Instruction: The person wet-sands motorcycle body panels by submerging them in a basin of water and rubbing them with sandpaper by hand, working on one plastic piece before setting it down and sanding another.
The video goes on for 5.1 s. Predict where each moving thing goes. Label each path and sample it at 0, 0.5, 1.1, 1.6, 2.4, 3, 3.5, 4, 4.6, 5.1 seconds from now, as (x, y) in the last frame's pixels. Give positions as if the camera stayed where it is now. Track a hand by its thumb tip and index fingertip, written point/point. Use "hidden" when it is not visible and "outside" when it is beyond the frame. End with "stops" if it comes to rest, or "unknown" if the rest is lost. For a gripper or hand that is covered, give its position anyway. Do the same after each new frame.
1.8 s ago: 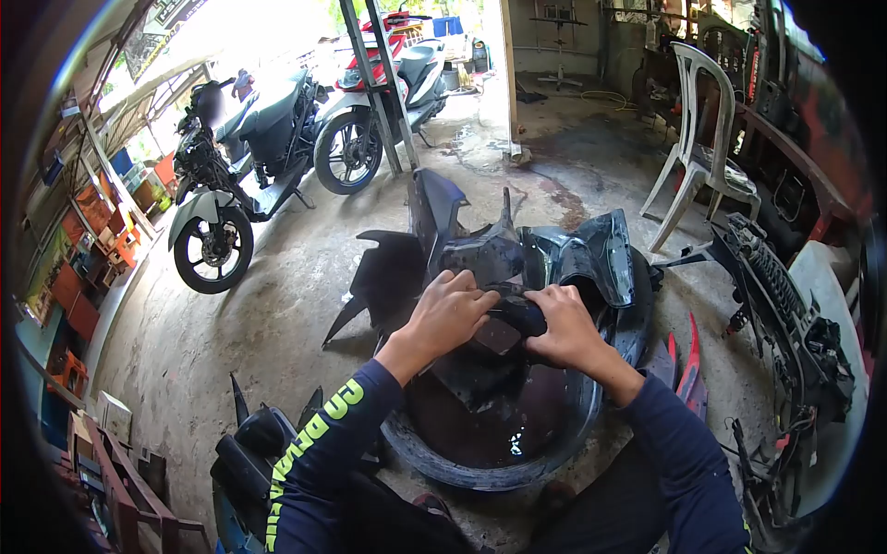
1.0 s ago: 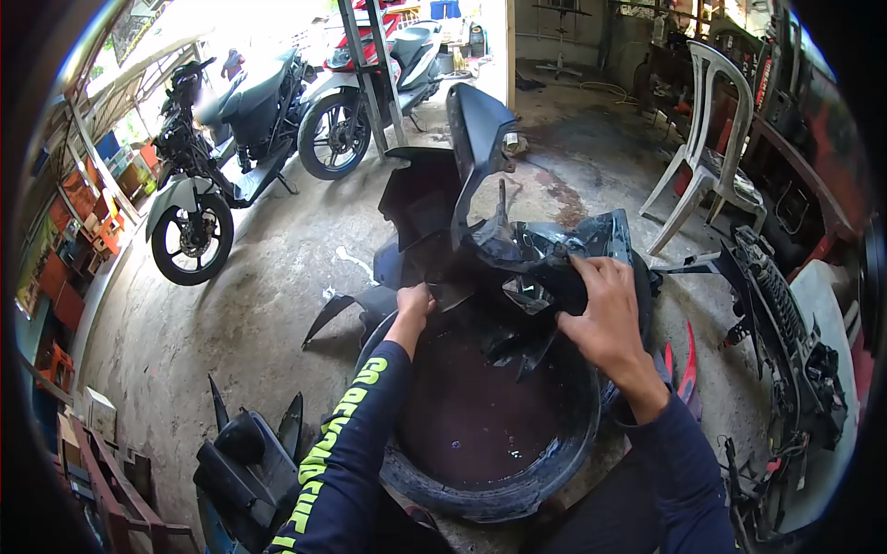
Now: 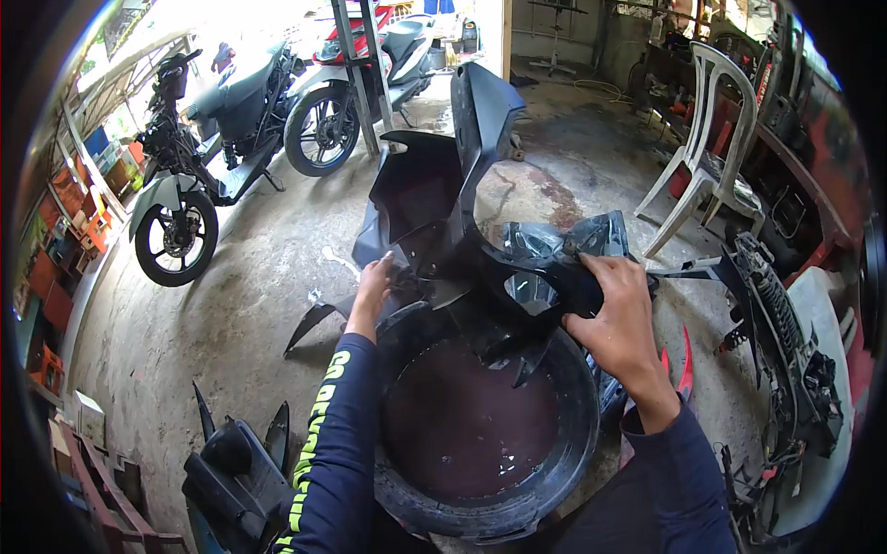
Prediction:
black and blue plastic fairing panel: (460, 244) (458, 292) (427, 304) (424, 332) (423, 308) (431, 308) (430, 297) (423, 304) (424, 300) (421, 297)
small piece of sandpaper: hidden hidden hidden hidden hidden (474, 373) (491, 375) (484, 391) (473, 397) (463, 415)
left hand: (390, 250)/(384, 256) (415, 273)/(397, 252) (446, 377)/(479, 341) (482, 438)/(441, 377) (469, 399)/(435, 355) (488, 402)/(435, 342) (508, 413)/(473, 347) (502, 419)/(463, 352) (502, 409)/(462, 342) (498, 410)/(460, 347)
right hand: (576, 315)/(590, 256) (542, 355)/(556, 305) (494, 446)/(492, 381) (516, 418)/(490, 390) (519, 430)/(511, 418) (498, 399)/(483, 363) (514, 411)/(496, 375) (509, 421)/(491, 393) (507, 406)/(489, 380) (502, 421)/(481, 396)

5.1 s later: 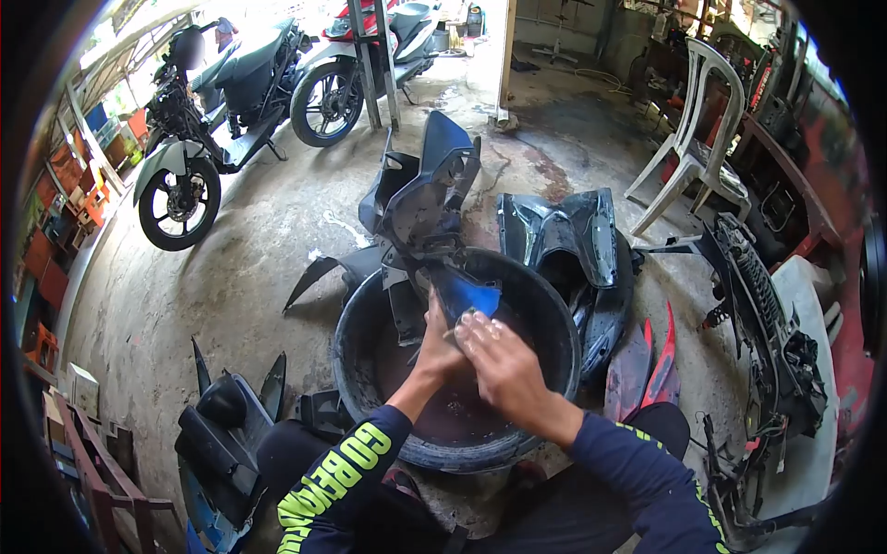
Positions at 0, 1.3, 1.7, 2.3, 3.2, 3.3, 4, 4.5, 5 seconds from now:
small piece of sandpaper: (456, 331) (473, 297) (465, 295) (455, 293) (439, 331) (442, 326) (464, 292) (462, 304) (442, 328)
left hand: (488, 335)/(455, 277) (484, 341)/(440, 278) (466, 356)/(439, 280) (455, 358)/(435, 278) (456, 348)/(426, 273) (464, 346)/(425, 269) (460, 330)/(406, 266) stops
right hand: (491, 339)/(473, 313) (492, 332)/(471, 302) (480, 334)/(459, 307) (475, 334)/(451, 307) (465, 343)/(445, 317) (468, 328)/(452, 299) (477, 324)/(461, 296) (481, 330)/(467, 300) (474, 341)/(458, 308)

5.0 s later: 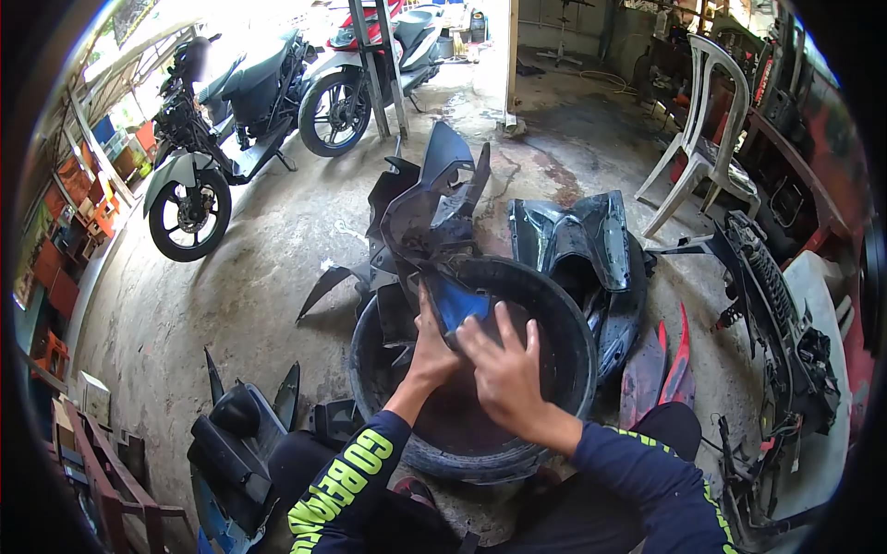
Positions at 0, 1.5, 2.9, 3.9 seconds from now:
black and blue plastic fairing panel: (421, 235) (422, 239) (430, 243) (442, 243)
small piece of sandpaper: (456, 337) (469, 304) hidden hidden
left hand: (472, 339)/(419, 274) (477, 341)/(419, 275) (480, 352)/(426, 285) (472, 362)/(438, 286)
right hand: (489, 349)/(472, 317) (487, 342)/(465, 311) (486, 343)/(464, 310) (475, 337)/(456, 309)

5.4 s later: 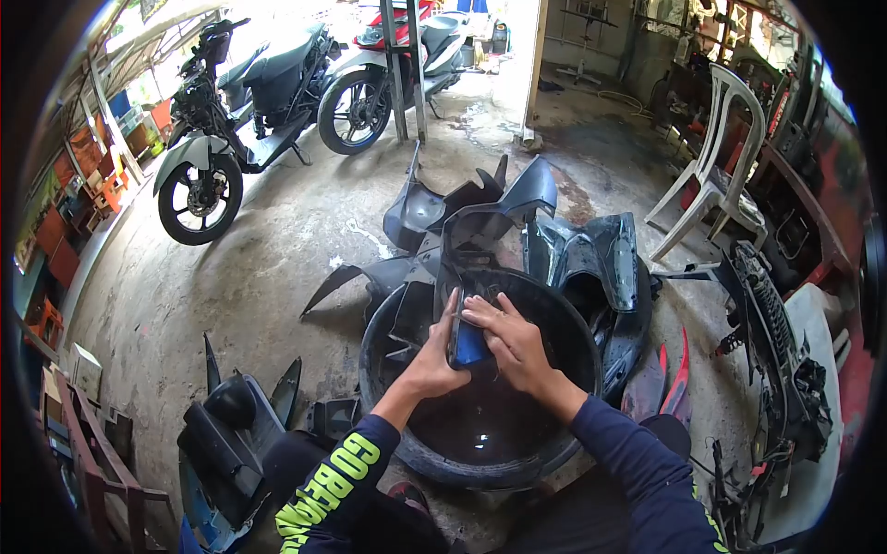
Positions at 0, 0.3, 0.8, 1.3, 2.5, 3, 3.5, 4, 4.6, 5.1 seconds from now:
small piece of sandpaper: hidden (466, 334) (465, 347) (471, 334) (461, 344) (463, 350) hidden hidden hidden (494, 331)
left hand: (464, 368)/(451, 286) (458, 362)/(449, 278) (462, 361)/(447, 277) (470, 350)/(441, 269) (486, 371)/(465, 294) (476, 371)/(461, 294) (484, 368)/(464, 293) (490, 366)/(463, 293) (486, 360)/(459, 285) (488, 349)/(454, 279)
right hand: (495, 345)/(467, 320) (500, 350)/(472, 327) (499, 359)/(473, 334) (500, 356)/(480, 328) (485, 350)/(469, 322) (490, 355)/(468, 330) (489, 357)/(475, 325) (498, 350)/(484, 320) (502, 358)/(493, 326) (507, 358)/(497, 325)

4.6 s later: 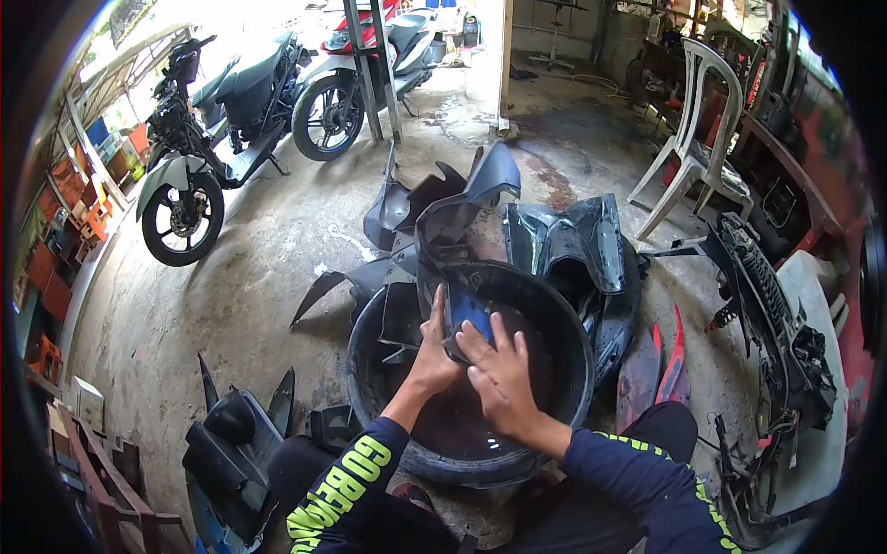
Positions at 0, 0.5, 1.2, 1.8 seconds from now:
right hand: (483, 352)/(472, 321) (488, 352)/(475, 319) (474, 335)/(458, 307) (469, 328)/(452, 302)

